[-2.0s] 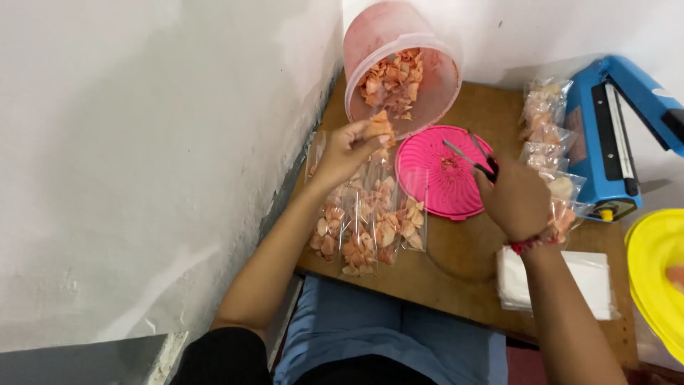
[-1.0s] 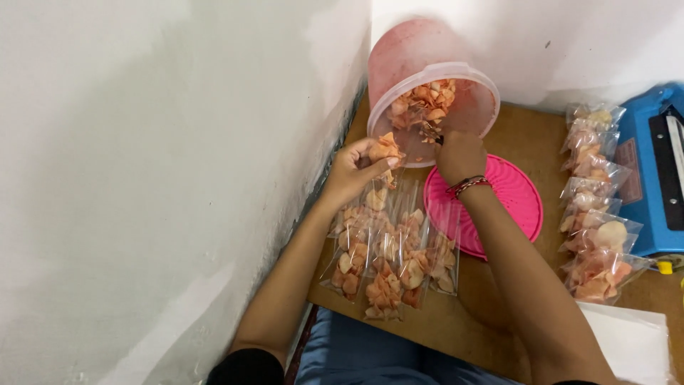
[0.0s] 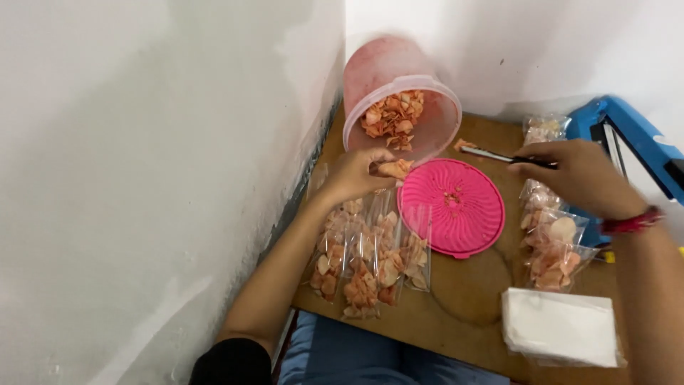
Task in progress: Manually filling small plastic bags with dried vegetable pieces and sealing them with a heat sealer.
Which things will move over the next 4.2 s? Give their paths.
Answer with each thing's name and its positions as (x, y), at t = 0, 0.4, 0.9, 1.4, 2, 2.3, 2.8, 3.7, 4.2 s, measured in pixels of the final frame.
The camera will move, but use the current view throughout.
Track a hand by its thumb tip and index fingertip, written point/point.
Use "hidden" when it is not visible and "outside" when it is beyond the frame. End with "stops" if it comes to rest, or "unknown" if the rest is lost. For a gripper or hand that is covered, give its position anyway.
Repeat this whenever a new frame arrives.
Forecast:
black-handled metal tongs: (507, 158) (516, 166) (516, 161) (581, 147) (468, 222) (465, 226) (471, 242) stops
clear plastic bag of chips: (397, 168) (409, 176) (435, 179) (432, 170) (364, 191) (392, 256) (411, 258) (413, 252) (416, 255)
small orange chip pieces: (463, 145) (467, 163) (466, 165) hidden hidden hidden hidden hidden hidden
left hand: (397, 183)/(399, 170) (409, 193)/(414, 180) (433, 199)/(443, 182) (435, 188)/(437, 180) (375, 211)/(370, 193) (403, 283)/(394, 256) (420, 282)/(398, 257) (424, 271)/(405, 241) (436, 278)/(425, 252)
right hand: (512, 167)/(513, 161) (526, 172)/(527, 175) (529, 162)/(526, 161) (578, 160)/(600, 145) (469, 242)/(485, 233) (469, 248)/(483, 237) (421, 300)/(437, 267) (414, 295)/(427, 265) (416, 296)/(426, 268)

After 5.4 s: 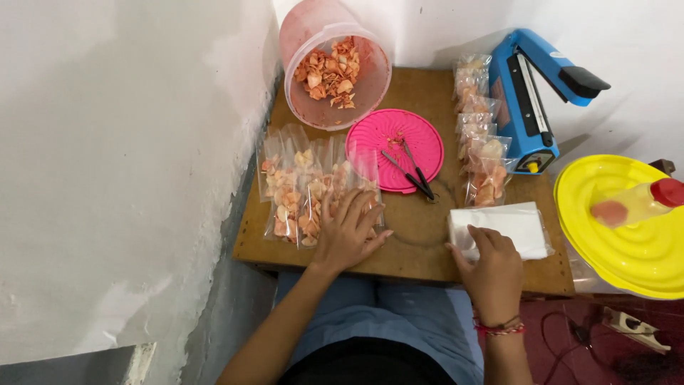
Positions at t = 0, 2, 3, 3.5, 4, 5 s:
small clear plastic bag: hidden (492, 229) (503, 200) (500, 199) (477, 188) (448, 124)
left hand: (392, 228)/(380, 208) (433, 375)/(448, 354) (301, 324)/(304, 314) unknown
right hand: (453, 248)/(471, 229) (462, 230)/(468, 236) (512, 211)/(504, 210) (515, 208)/(507, 210) (488, 193)/(486, 197) (486, 116)/(480, 109)

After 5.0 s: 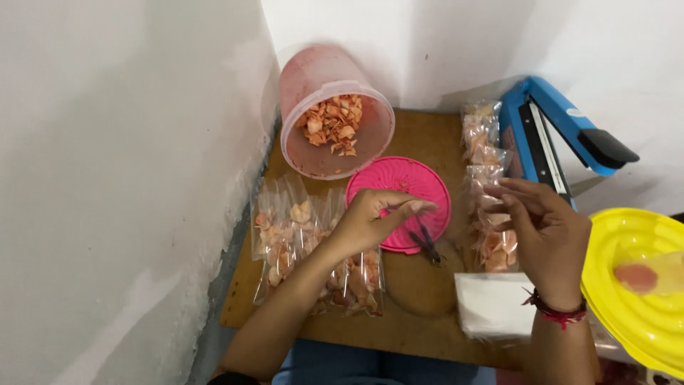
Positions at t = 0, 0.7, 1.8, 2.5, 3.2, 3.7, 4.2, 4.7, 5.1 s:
black-handled metal tongs: (423, 235) (423, 235) (423, 235) (423, 235) (423, 235) (423, 235) (423, 235) (423, 235) (417, 222)
small clear plastic bag: (462, 201) (421, 226) (440, 289) (425, 280) (426, 263) (450, 256) (456, 255) (372, 223) (298, 167)
left hand: (421, 208)/(435, 205) (408, 232)/(414, 226) (409, 302)/(435, 301) (402, 260)/(405, 240) (370, 233)/(376, 231) (378, 254)/(381, 250) (378, 255)/(369, 229) (353, 222)/(347, 204) (303, 183)/(287, 169)
right hand: (505, 195)/(498, 185) (665, 287)/(661, 290) (464, 308)/(434, 280) (435, 303)/(428, 268) (458, 298)/(443, 260) (483, 293)/(468, 254) (480, 288)/(468, 250) (440, 236)/(440, 231) (420, 240)/(435, 231)

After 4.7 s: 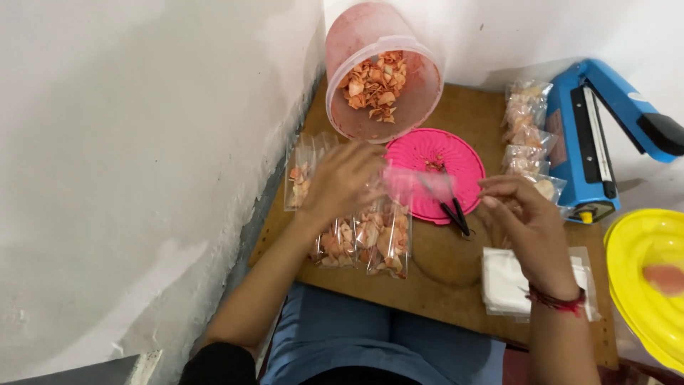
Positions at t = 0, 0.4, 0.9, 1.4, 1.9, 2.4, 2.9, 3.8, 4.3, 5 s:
black-handled metal tongs: (450, 205) (448, 195) (417, 126) (394, 88) (397, 94) (457, 111) (491, 120) (420, 127) (396, 106) (393, 94)
small clear plastic bag: (410, 184) (344, 119) (329, 128) (331, 129) (334, 128) (364, 131) (397, 145) (347, 113) (329, 119) (320, 115)
large orange chip: hidden hidden hidden hidden (374, 77) (431, 90) (464, 92) (336, 122) (321, 124) (311, 120)
left hand: (391, 181)/(389, 162) (346, 136)/(333, 120) (337, 136)/(326, 120) (333, 136)/(322, 124) (334, 143)/(321, 126) (367, 153)/(353, 138) (399, 167)/(381, 147) (356, 128)/(335, 106) (338, 127)/(321, 109) (328, 116)/(312, 106)
right hand: (480, 203)/(479, 199) (450, 213)/(466, 206) (428, 140)/(433, 126) (401, 97)/(400, 92) (403, 101)/(408, 100) (476, 127)/(467, 121) (515, 143)/(503, 132) (428, 133)/(436, 122) (396, 105)/(407, 106) (389, 102)/(402, 98)

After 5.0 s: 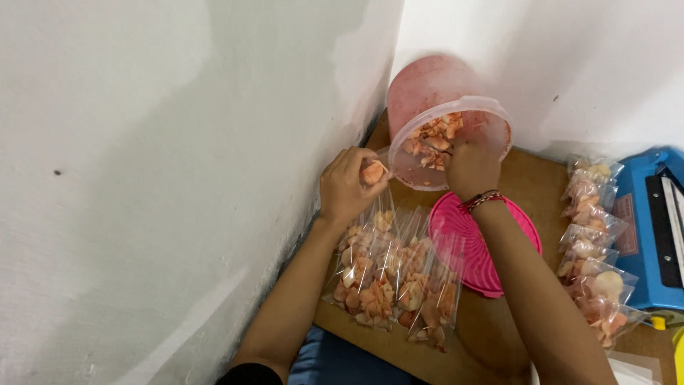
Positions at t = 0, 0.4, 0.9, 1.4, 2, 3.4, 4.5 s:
black-handled metal tongs: (449, 149) (452, 150) (455, 152) (461, 164) (465, 161) (598, 199) (520, 198)
small clear plastic bag: (382, 169) (383, 171) (384, 170) (387, 170) (389, 173) (469, 212) (412, 168)
large orange chip: (372, 172) (373, 174) (374, 173) (377, 174) (379, 177) (454, 221) (408, 181)
orange chip: hidden hidden hidden hidden hidden (553, 187) (413, 167)
left hand: (389, 171)/(376, 159) (389, 174)/(374, 160) (391, 174)/(376, 161) (394, 175)/(380, 161) (397, 180)/(383, 164) (476, 245)/(456, 213) (435, 202)/(411, 164)
right hand: (443, 157)/(458, 155) (456, 156)/(466, 150) (452, 153)/(468, 150) (459, 173)/(471, 159) (466, 168)/(470, 158) outside/(646, 207) (538, 218)/(540, 203)

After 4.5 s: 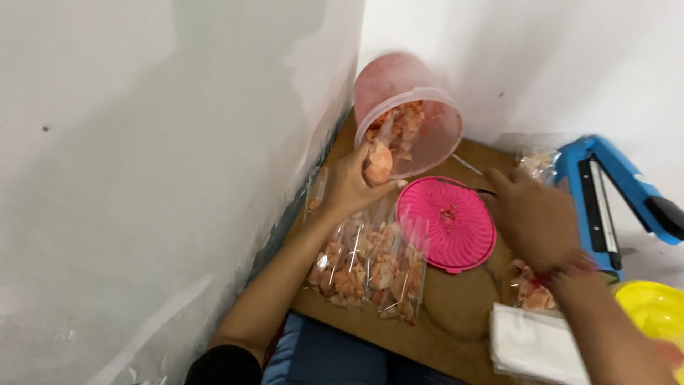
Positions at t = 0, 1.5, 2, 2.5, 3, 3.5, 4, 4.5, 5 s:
black-handled metal tongs: (476, 181) (407, 147) (403, 147) (408, 150) (414, 137) (412, 151) (404, 150) (409, 141) (460, 163)
small clear plastic bag: (381, 157) (361, 162) (360, 159) (361, 161) (360, 161) (359, 161) (360, 159) (360, 159) (373, 168)
large orange chip: (377, 169) (354, 170) (353, 170) (354, 171) (352, 171) (353, 171) (354, 170) (352, 169) (365, 179)
orange chip: (382, 156) (358, 158) (358, 158) (359, 158) (358, 159) (358, 160) (358, 159) (359, 156) (373, 165)
bunch of pale orange chips: hidden hidden hidden hidden hidden hidden hidden (390, 130) (438, 147)
left hand: (402, 186)/(379, 153) (376, 175)/(349, 160) (376, 174)/(350, 160) (375, 176)/(350, 161) (370, 176)/(348, 161) (371, 175)/(348, 163) (371, 175)/(347, 164) (372, 176)/(347, 164) (389, 192)/(367, 172)
right hand: (491, 197)/(492, 184) (408, 153)/(410, 147) (403, 151)/(401, 145) (408, 153)/(406, 148) (419, 144)/(432, 153) (415, 152)/(427, 154) (401, 154)/(402, 158) (414, 147)/(415, 143) (473, 174)/(471, 169)

